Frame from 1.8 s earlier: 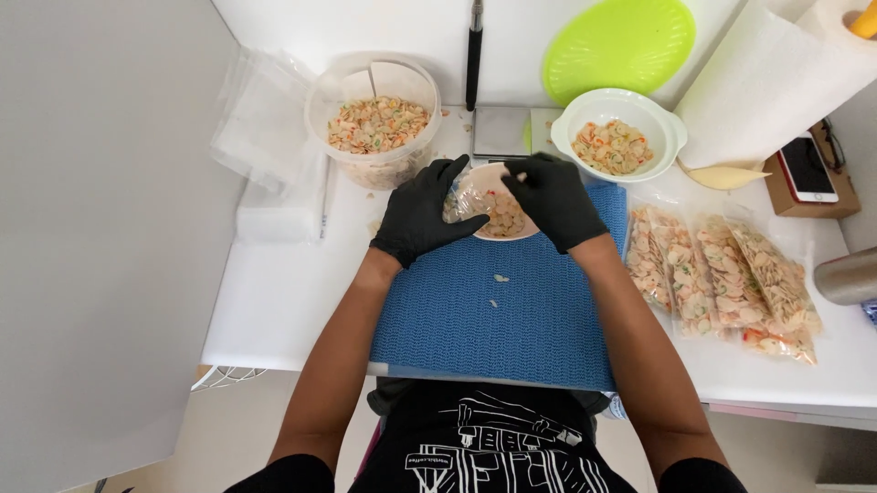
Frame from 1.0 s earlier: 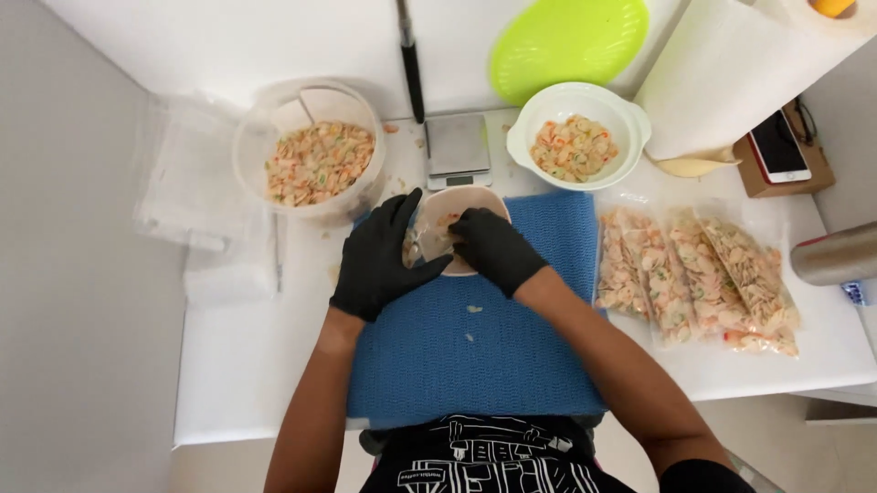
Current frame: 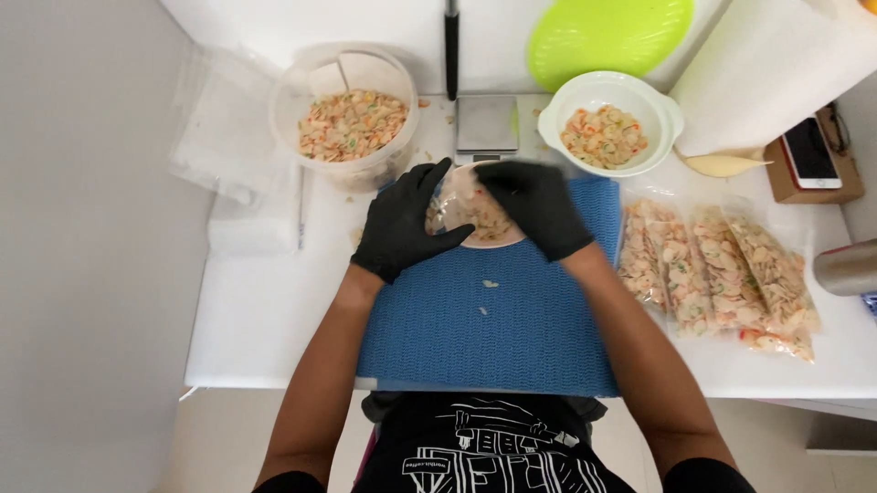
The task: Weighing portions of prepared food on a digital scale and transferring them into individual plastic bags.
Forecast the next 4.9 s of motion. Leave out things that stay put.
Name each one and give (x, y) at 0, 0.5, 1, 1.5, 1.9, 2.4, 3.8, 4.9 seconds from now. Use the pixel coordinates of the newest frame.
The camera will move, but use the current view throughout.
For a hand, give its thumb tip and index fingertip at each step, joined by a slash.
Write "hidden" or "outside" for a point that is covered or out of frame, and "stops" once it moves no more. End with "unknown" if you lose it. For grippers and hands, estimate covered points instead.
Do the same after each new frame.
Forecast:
left hand: (474, 231)/(449, 156) (480, 225)/(457, 147) (478, 227)/(455, 149) (481, 225)/(456, 150) (480, 225)/(455, 149) (480, 226)/(457, 149) (481, 227)/(458, 149) (467, 214)/(445, 143)
right hand: (482, 178)/(477, 172) (489, 202)/(486, 193) (486, 168)/(488, 160) (493, 194)/(493, 186) (478, 200)/(472, 190) (485, 201)/(485, 192) (485, 163)/(486, 153) (470, 207)/(470, 190)

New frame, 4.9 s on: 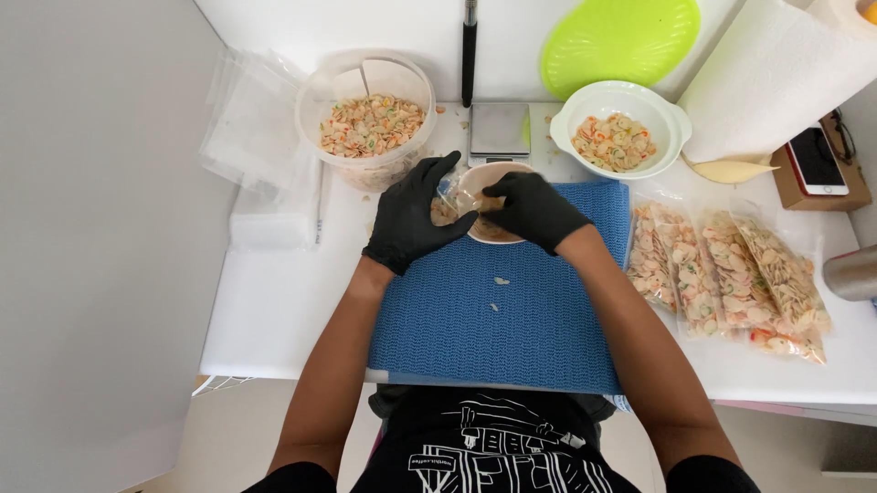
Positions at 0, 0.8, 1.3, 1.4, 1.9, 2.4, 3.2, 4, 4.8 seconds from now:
right hand: (480, 213)/(480, 197) (490, 179)/(488, 171) (492, 222)/(492, 210) (492, 206)/(490, 200) (484, 189)/(480, 177) (494, 211)/(493, 200) (493, 206)/(493, 198) (491, 215)/(491, 203) (488, 223)/(489, 212)

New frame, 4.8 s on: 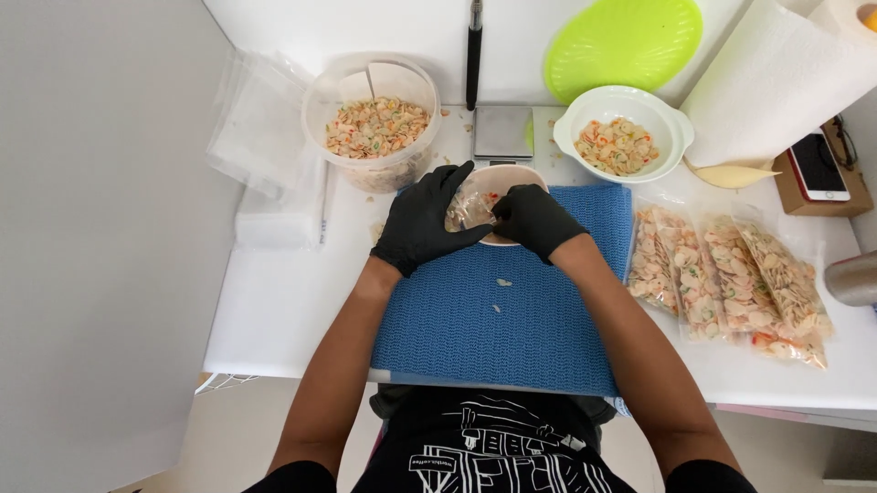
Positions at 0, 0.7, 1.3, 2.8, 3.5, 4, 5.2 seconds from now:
clear plastic zip bag: (466, 207) (466, 207) (466, 207) (462, 206) (446, 205) (461, 210) (466, 209)
right hand: (491, 225)/(493, 214) (494, 185)/(494, 171) (505, 204)/(506, 198) (502, 196)/(506, 179) (490, 219)/(488, 211) (504, 213)/(504, 206) (512, 189)/(511, 181)

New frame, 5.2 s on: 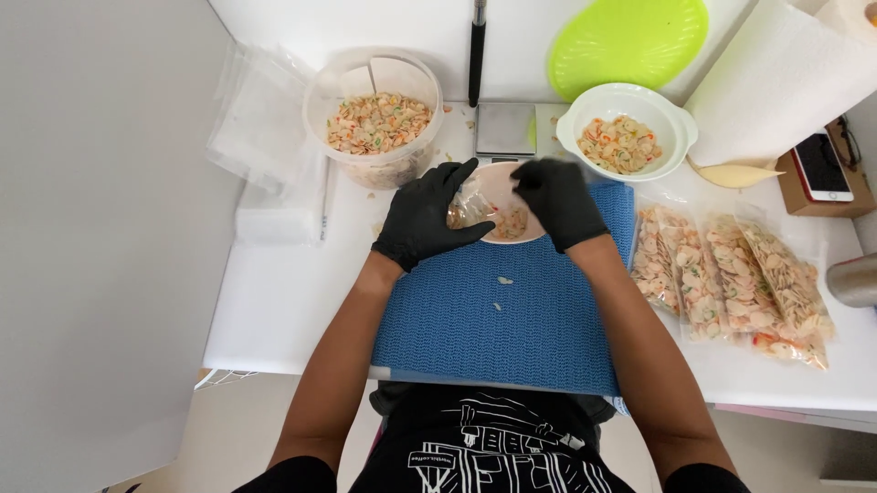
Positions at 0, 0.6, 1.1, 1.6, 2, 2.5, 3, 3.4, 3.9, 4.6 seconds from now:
right hand: (514, 186)/(512, 177) (498, 223)/(494, 206) (484, 166)/(492, 159) (493, 221)/(492, 209) (488, 218)/(491, 208) (495, 179)/(499, 164) (506, 209)/(505, 197) (480, 197)/(481, 182) (502, 220)/(493, 213) (499, 191)/(503, 180)

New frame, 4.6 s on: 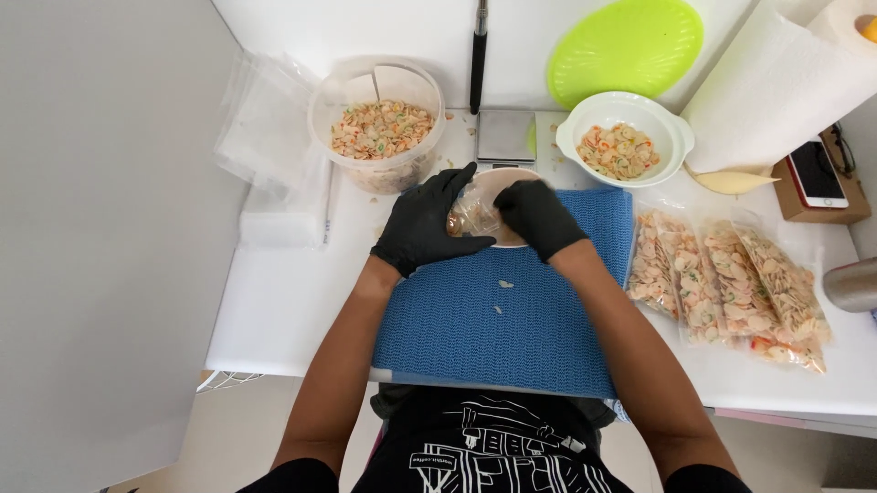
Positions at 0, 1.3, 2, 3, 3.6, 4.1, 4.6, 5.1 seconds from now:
clear plastic zip bag: (470, 212) (430, 210) (507, 166) (503, 174) (435, 213) (434, 215) (438, 220) (461, 217)
small pink bowl: (507, 207) (522, 194) (566, 33) (586, 42) (506, 115) stops
left hand: (489, 244)/(476, 162) (464, 220)/(423, 152) (522, 151)/(506, 107) (512, 141)/(502, 111) (437, 231)/(419, 168) (437, 237)/(415, 164) (445, 245)/(422, 168) (481, 229)/(439, 149)
right hand: (499, 196)/(504, 186) (560, 198)/(566, 184) (644, 10)/(661, 1) (644, 43)/(662, 42) (546, 119)/(549, 117) (489, 198)/(480, 170) (486, 194)/(480, 166) (467, 255)/(496, 182)

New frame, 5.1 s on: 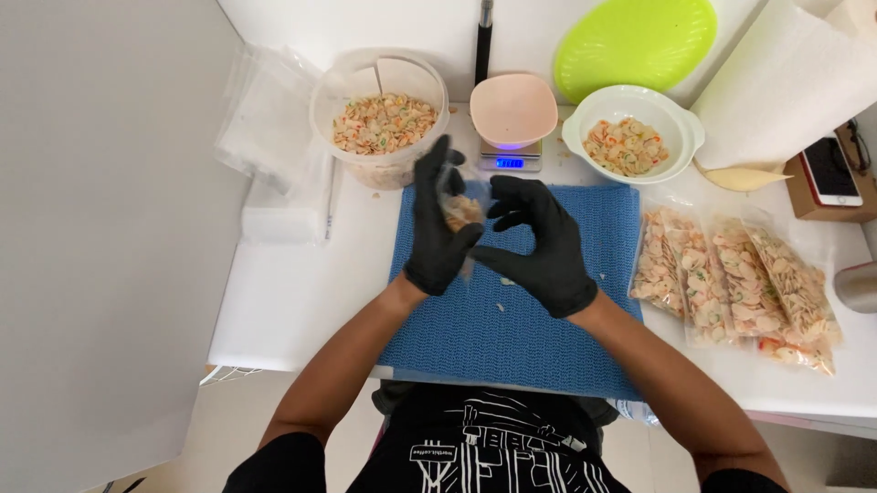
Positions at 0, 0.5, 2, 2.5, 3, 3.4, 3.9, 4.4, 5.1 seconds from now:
clear plastic zip bag: (462, 211) (494, 231) (488, 235) (519, 246) (632, 268) (714, 284) (807, 302) (794, 304) (798, 278)
left hand: (483, 223)/(441, 142) (468, 171)/(467, 168) (488, 198)/(484, 186) (423, 173)/(440, 150) (461, 181)/(478, 167) (472, 186)/(487, 172) (485, 196)/(498, 188) stops
right hand: (468, 250)/(499, 175) (533, 168)/(538, 171) (492, 197)/(504, 189) (546, 199)/(552, 191) unknown

